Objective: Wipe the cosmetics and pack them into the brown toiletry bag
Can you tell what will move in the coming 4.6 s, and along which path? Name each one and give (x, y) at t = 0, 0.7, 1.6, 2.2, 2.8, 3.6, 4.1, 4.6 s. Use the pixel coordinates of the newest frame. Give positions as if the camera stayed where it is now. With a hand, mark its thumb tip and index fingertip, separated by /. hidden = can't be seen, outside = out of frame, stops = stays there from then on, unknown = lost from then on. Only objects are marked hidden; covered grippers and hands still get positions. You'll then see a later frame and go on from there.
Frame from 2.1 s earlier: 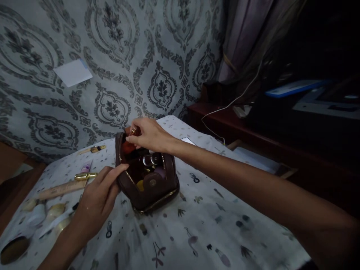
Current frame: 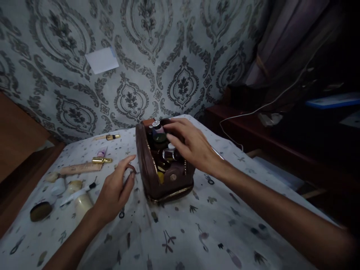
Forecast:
small jar with cream-gold lid: (75, 186) (75, 186) hidden hidden (61, 193) (80, 204) (94, 212) (103, 203)
white wipe: (128, 173) (120, 192) (102, 206) (102, 210) (100, 207) (107, 204) (87, 221) (96, 228)
left hand: (133, 173)/(136, 157) (124, 191)/(130, 178) (54, 193)/(64, 185) (69, 189)/(68, 183) (69, 186)/(67, 177) (102, 204)/(109, 186) (88, 194)/(104, 184) (97, 194)/(103, 194)
right hand: (168, 136)/(162, 131) (175, 150)/(170, 142) (96, 198)/(102, 201) (99, 204)/(100, 208) (96, 204)/(98, 199) (108, 208)/(102, 200) (84, 229)/(87, 206) (96, 216)/(95, 197)

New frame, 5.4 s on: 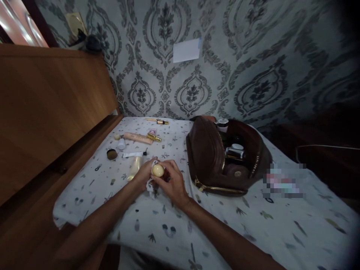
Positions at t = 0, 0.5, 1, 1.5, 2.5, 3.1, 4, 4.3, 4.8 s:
small jar with cream-gold lid: (158, 171) (160, 167) (164, 165) (164, 166) (249, 148) (234, 159) hidden hidden hidden
white wipe: (151, 182) (152, 180) (152, 179) (155, 174) hidden (207, 177) (198, 183) (196, 183) (194, 183)
left hand: (160, 155)/(160, 167) (162, 159)/(163, 165) (162, 157)/(164, 165) (162, 160)/(163, 163) (221, 175)/(234, 167) (213, 177)/(221, 171) (205, 182)/(210, 180) (204, 182)/(208, 181) (202, 184)/(204, 183)
right hand: (153, 174)/(155, 165) (157, 171)/(158, 161) (159, 170)/(161, 160) (160, 170)/(162, 160) (246, 153)/(244, 142) (234, 166)/(231, 160) (236, 161)/(236, 170) (231, 165)/(227, 168) (225, 173)/(216, 166)

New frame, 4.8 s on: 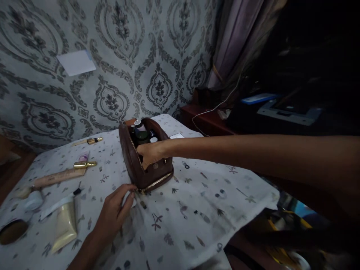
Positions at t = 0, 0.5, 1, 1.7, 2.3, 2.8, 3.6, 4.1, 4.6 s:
white wipe: (126, 198) (126, 199) (128, 202) (130, 203) stops
left hand: (132, 194)/(136, 190) (132, 196)/(136, 191) (135, 197)/(139, 193) (137, 198)/(141, 195) (138, 198)/(141, 196) stops

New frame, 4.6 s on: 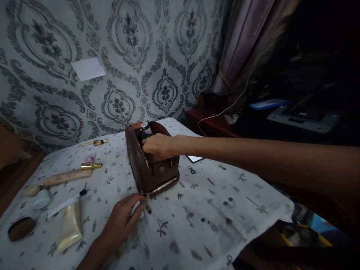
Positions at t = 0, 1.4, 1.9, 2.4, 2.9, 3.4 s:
right hand: (153, 154)/(149, 154) (159, 150)/(154, 146) (156, 149)/(152, 150) (156, 158)/(147, 157) (156, 157)/(158, 158) (156, 154)/(159, 154)

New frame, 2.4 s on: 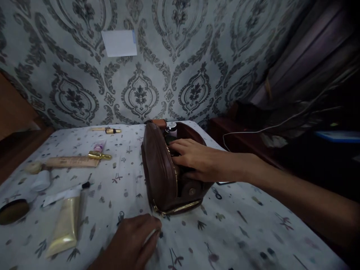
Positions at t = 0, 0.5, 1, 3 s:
left hand: (158, 234)/(166, 234) (157, 230)/(163, 229) (157, 229)/(164, 226) unknown
right hand: (184, 173)/(172, 168) (184, 172)/(187, 173) (184, 167)/(188, 168) (189, 158)/(189, 163)

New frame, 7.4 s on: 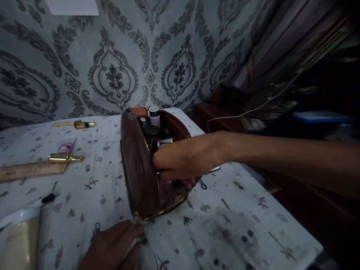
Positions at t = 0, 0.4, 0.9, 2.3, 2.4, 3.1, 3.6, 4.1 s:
left hand: (131, 240)/(145, 233) (137, 240)/(148, 231) (137, 243)/(145, 234) (137, 242)/(146, 235) (136, 242)/(147, 234) (139, 245)/(147, 234) stops
right hand: (165, 178)/(180, 192) (162, 169)/(158, 175) (159, 177)/(159, 179) (162, 176)/(164, 193) (162, 175)/(162, 192) (163, 178)/(169, 188) (160, 171)/(158, 186) (158, 167)/(159, 180)

